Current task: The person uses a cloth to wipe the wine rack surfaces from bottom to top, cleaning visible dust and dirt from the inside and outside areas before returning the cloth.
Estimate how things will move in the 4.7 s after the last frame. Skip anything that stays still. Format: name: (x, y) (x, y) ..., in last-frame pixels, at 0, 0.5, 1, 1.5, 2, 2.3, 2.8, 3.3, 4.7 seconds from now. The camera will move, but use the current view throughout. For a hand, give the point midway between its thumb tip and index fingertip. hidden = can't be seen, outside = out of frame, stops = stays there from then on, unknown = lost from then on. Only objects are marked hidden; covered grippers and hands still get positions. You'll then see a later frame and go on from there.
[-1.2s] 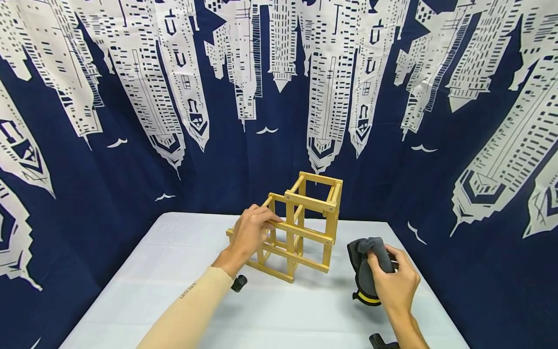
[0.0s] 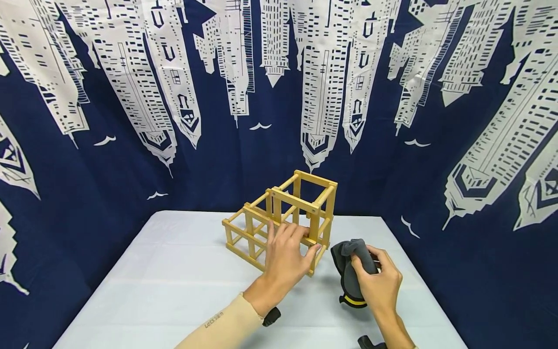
dark gray cloth with yellow underside: (352, 270) (351, 269) (344, 266) (336, 266) (285, 279) (273, 279) (289, 280) (295, 279) (313, 254)
left hand: (321, 241) (308, 248) (287, 245) (276, 239) stops
right hand: (367, 250) (364, 250) (357, 248) (346, 254) (290, 272) (274, 274) (290, 282) (296, 279) (317, 251)

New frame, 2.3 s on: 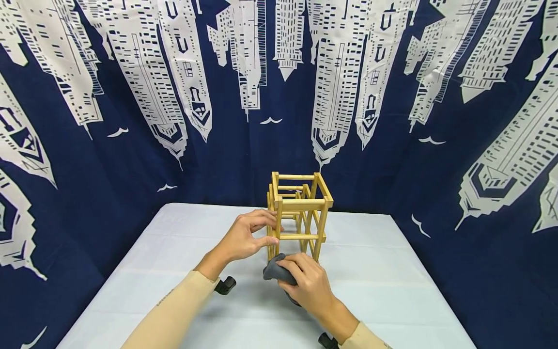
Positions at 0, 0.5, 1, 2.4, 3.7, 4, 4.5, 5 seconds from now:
dark gray cloth with yellow underside: (283, 274) (299, 276) (305, 275) (325, 251) (283, 250) (282, 263) (292, 243) (299, 242)
right hand: (284, 269) (299, 278) (306, 275) (329, 248) (285, 247) (285, 258) (295, 241) (304, 244)

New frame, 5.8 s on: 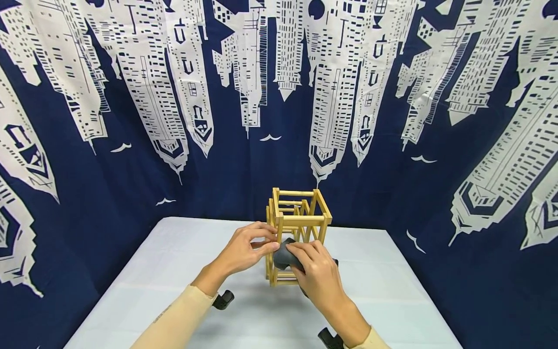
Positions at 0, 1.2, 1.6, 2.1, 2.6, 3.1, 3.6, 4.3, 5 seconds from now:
dark gray cloth with yellow underside: (289, 257) (282, 271) (305, 255) (323, 262) (333, 236) (317, 229) (292, 226) (320, 235) (348, 253)
left hand: (285, 246) (277, 235) (279, 236) (279, 238) (284, 250) stops
right hand: (297, 257) (285, 269) (310, 247) (331, 249) (343, 228) (322, 219) (296, 221) (331, 219) (359, 236)

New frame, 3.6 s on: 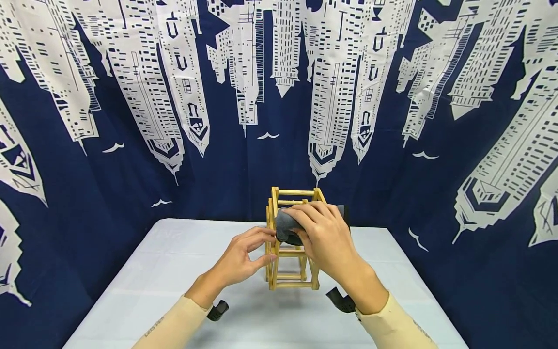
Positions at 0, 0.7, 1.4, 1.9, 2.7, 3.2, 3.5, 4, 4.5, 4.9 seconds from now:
wooden wine rack: (296, 238) (295, 238) (296, 238) (294, 236) (279, 234) (282, 234) (282, 234) (280, 233) stops
dark gray cloth with yellow underside: (292, 227) (321, 235) (350, 254) (351, 264) (356, 271) (353, 279) (348, 282) (341, 282) (345, 284) (344, 286)
left hand: (284, 251) (284, 253) (286, 252) (284, 247) (259, 234) (272, 248) (294, 254) (298, 249) (280, 251) (262, 247)
right hand: (296, 221) (333, 219) (362, 235) (364, 246) (366, 254) (363, 261) (357, 264) (351, 265) stops

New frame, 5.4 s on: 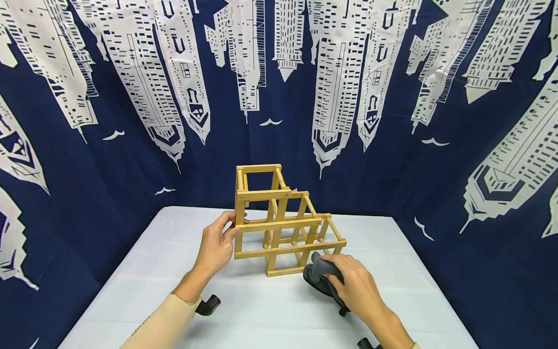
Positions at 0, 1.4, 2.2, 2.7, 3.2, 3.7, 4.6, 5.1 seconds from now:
dark gray cloth with yellow underside: (324, 277) (280, 284) (343, 278) (304, 280) (272, 281) (276, 271) (281, 269) (316, 267)
right hand: (328, 267) (285, 281) (345, 278) (309, 277) (277, 277) (281, 267) (288, 264) (320, 265)

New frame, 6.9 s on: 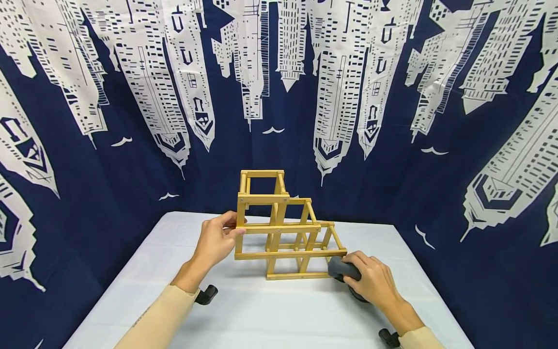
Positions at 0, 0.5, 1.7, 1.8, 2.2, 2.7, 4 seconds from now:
dark gray cloth with yellow underside: (345, 272) (338, 278) (348, 274) (351, 270) (339, 265) (304, 266) (259, 266)
right hand: (348, 269) (344, 275) (352, 267) (355, 264) (343, 261) (308, 263) (263, 265)

